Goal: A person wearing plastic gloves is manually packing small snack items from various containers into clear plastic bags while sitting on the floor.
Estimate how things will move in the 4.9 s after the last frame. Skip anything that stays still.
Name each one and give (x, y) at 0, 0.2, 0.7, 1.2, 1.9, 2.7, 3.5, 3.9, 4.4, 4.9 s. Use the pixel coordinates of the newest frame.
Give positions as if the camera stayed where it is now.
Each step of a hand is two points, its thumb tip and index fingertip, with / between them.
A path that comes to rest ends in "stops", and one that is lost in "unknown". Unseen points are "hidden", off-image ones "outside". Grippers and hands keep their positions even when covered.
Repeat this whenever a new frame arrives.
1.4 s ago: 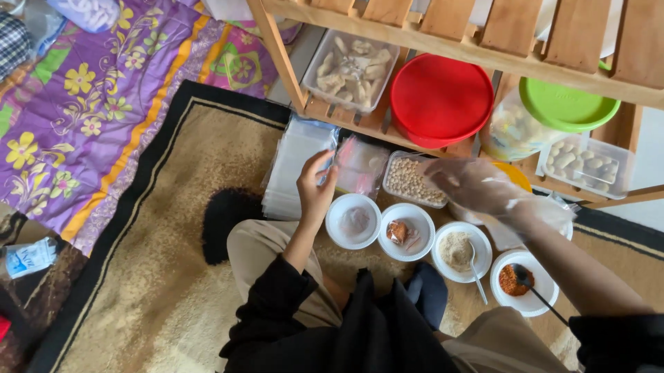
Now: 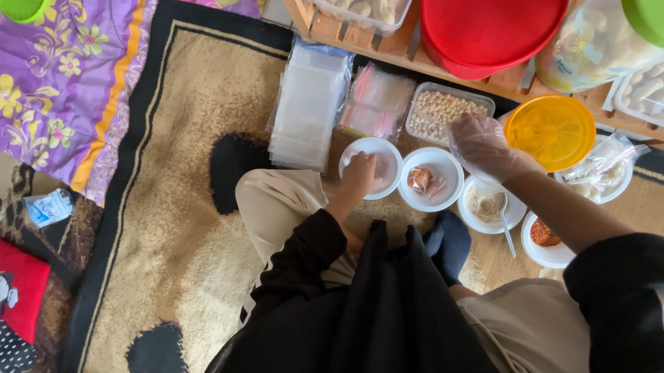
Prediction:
small clear plastic bag: (378, 168) (378, 168) (378, 168) (372, 174) (437, 189) (445, 204) (458, 211) stops
left hand: (379, 177)/(373, 162) (378, 181)/(372, 163) (373, 176)/(366, 161) (365, 166)/(360, 161) (423, 195)/(415, 189) (458, 211)/(442, 180) (462, 221)/(470, 199) (462, 224)/(470, 200) (460, 226)/(452, 178) (441, 202)/(430, 200)
right hand: (458, 150)/(463, 139) (461, 157)/(467, 151) (464, 189)/(472, 192) (454, 205)/(458, 205) (445, 198)/(446, 173) (460, 214)/(471, 182) (462, 212)/(478, 185) (462, 211)/(473, 186) (465, 211)/(474, 184) (469, 212)/(480, 185)

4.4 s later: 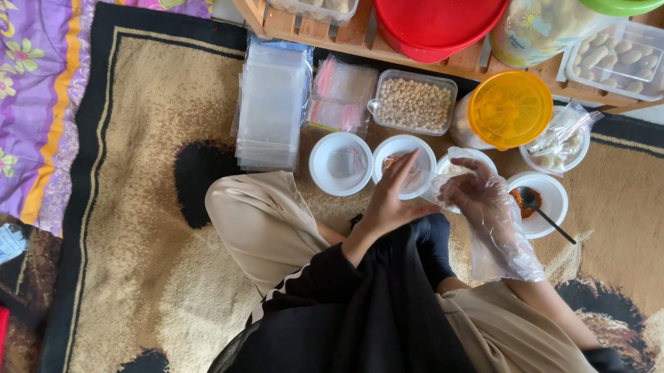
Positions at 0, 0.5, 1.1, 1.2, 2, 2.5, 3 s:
small clear plastic bag: (435, 189) (435, 187) (437, 194) (438, 193) (425, 178) (418, 166) (365, 162)
left hand: (438, 205)/(424, 158) (417, 184)/(406, 183) (445, 208)/(447, 183) (445, 207)/(446, 183) (437, 205)/(446, 194) (423, 196)/(425, 178) (386, 170)/(368, 140)
right hand: (441, 189)/(447, 162) (445, 191)/(452, 163) (439, 187)/(449, 165) (438, 189)/(447, 165) (426, 207)/(436, 167) (419, 195)/(425, 159) (398, 117)/(413, 109)

